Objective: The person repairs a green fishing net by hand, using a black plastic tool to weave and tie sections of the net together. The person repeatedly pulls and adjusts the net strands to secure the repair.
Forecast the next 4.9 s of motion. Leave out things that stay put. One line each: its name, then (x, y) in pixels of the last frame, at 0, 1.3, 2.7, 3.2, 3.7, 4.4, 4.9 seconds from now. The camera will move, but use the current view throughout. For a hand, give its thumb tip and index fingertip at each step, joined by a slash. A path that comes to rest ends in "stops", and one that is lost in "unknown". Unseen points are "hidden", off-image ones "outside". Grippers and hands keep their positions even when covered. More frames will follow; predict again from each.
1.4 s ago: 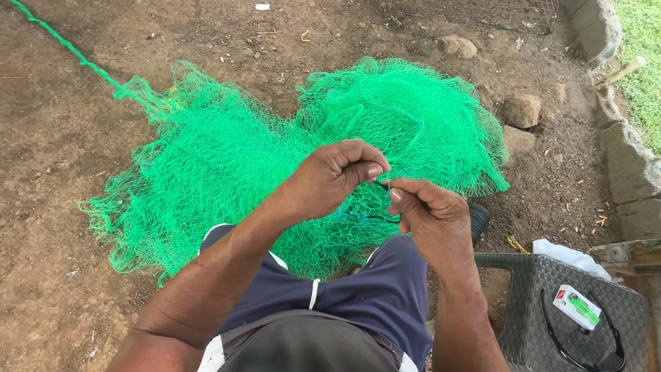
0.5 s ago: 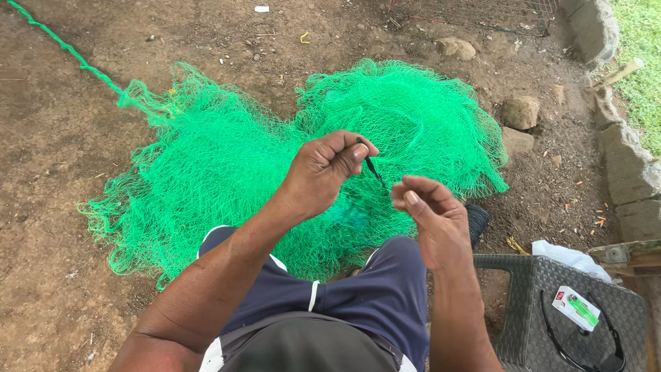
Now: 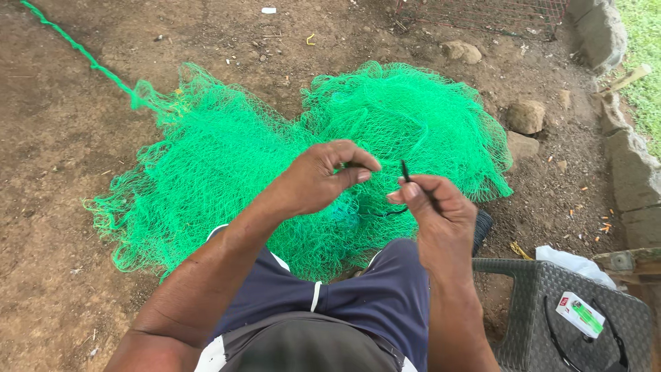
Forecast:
black cord with stiff needle-like tip: (406, 174) (413, 177) (383, 172) (443, 164) (402, 182) (388, 187) (397, 182)
left hand: (369, 173)/(375, 167) (368, 166)/(372, 163) (384, 166)/(391, 169) (371, 172)/(373, 170) (383, 178)/(374, 171) (380, 170)/(376, 170) (393, 193)/(402, 180)
right hand: (410, 188)/(407, 182) (419, 188)/(418, 182) (387, 190)/(383, 179) (439, 186)/(429, 181) (414, 190)/(413, 181) (404, 198)/(398, 189) (406, 192)/(405, 185)

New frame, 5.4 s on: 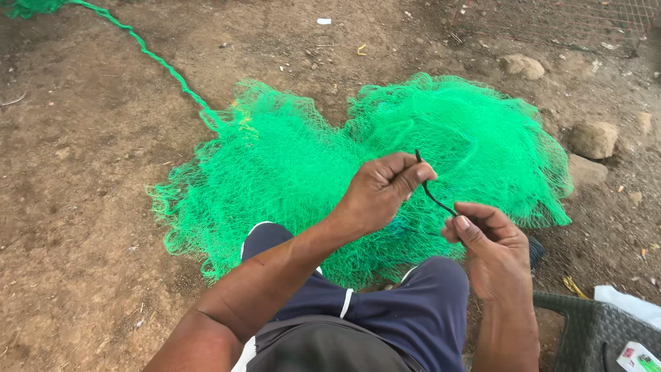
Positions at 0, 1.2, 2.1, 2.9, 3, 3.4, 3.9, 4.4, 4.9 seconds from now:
black cord with stiff needle-like tip: (421, 170) (529, 190) (545, 189) (442, 196) (442, 196) (444, 194) (437, 186) (500, 183) (506, 182)
left hand: (425, 168)/(427, 178) (413, 183)/(411, 182) (437, 194)/(434, 194) (424, 178)/(423, 177) (425, 174)/(425, 176) (437, 186)/(444, 182) (438, 174)/(445, 181) (415, 188)/(417, 184) (420, 199)/(421, 188)
right hand: (460, 217)/(460, 202) (522, 210)/(524, 200) (539, 211)/(533, 204) (456, 207)/(453, 197) (454, 208)/(450, 197) (452, 206)/(445, 198) (444, 206)/(447, 185) (502, 201)/(490, 193) (513, 197)/(500, 192)

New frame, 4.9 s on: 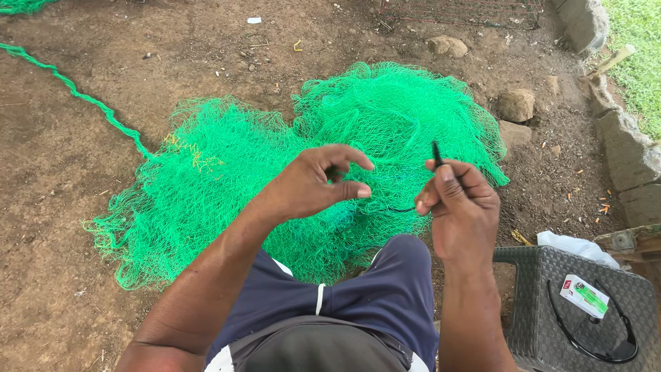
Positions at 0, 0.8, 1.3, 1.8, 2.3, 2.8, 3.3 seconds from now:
black cord with stiff needle-like tip: (437, 157) (395, 165) (375, 179) (356, 159) (390, 172) (429, 164) (419, 168)
left hand: (365, 186)/(364, 176) (356, 166)/(360, 170) (370, 172)/(374, 164) (350, 146)/(360, 148) (370, 177)/(377, 168) (356, 168)/(360, 167) (365, 184)/(364, 183)
right hand: (444, 171)/(433, 167) (409, 176)/(403, 172) (394, 185)/(387, 182) (409, 187)/(403, 173) (400, 184)/(394, 175) (436, 181)/(432, 177) (426, 181)/(423, 176)

